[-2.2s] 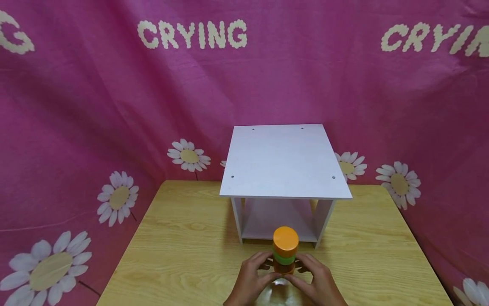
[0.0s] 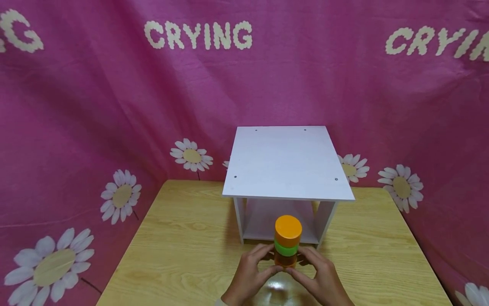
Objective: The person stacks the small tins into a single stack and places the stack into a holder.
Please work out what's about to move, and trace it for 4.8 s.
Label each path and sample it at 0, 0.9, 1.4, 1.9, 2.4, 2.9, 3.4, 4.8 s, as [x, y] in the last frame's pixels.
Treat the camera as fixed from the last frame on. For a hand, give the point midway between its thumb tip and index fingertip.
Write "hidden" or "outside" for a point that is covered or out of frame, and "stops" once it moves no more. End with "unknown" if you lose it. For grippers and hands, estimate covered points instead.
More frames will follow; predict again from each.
stack of orange, green and red tins: [287, 243] [288, 238] [288, 234] [289, 232] [289, 229] [290, 227] [290, 225] [287, 213]
left hand: [283, 251] [285, 247] [284, 245] [283, 244] [284, 241] [283, 238] [284, 236] [281, 227]
right hand: [289, 254] [290, 250] [290, 247] [290, 246] [291, 243] [290, 241] [290, 239] [288, 229]

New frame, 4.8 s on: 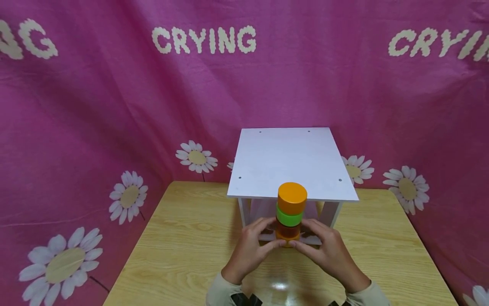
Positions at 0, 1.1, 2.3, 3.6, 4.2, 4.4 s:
stack of orange, green and red tins: [290, 213] [295, 201] [297, 190] [299, 177] [295, 169] [295, 166]
left hand: [285, 227] [288, 217] [289, 208] [290, 197] [289, 189] [289, 186]
right hand: [292, 229] [296, 221] [297, 211] [299, 199] [297, 191] [297, 188]

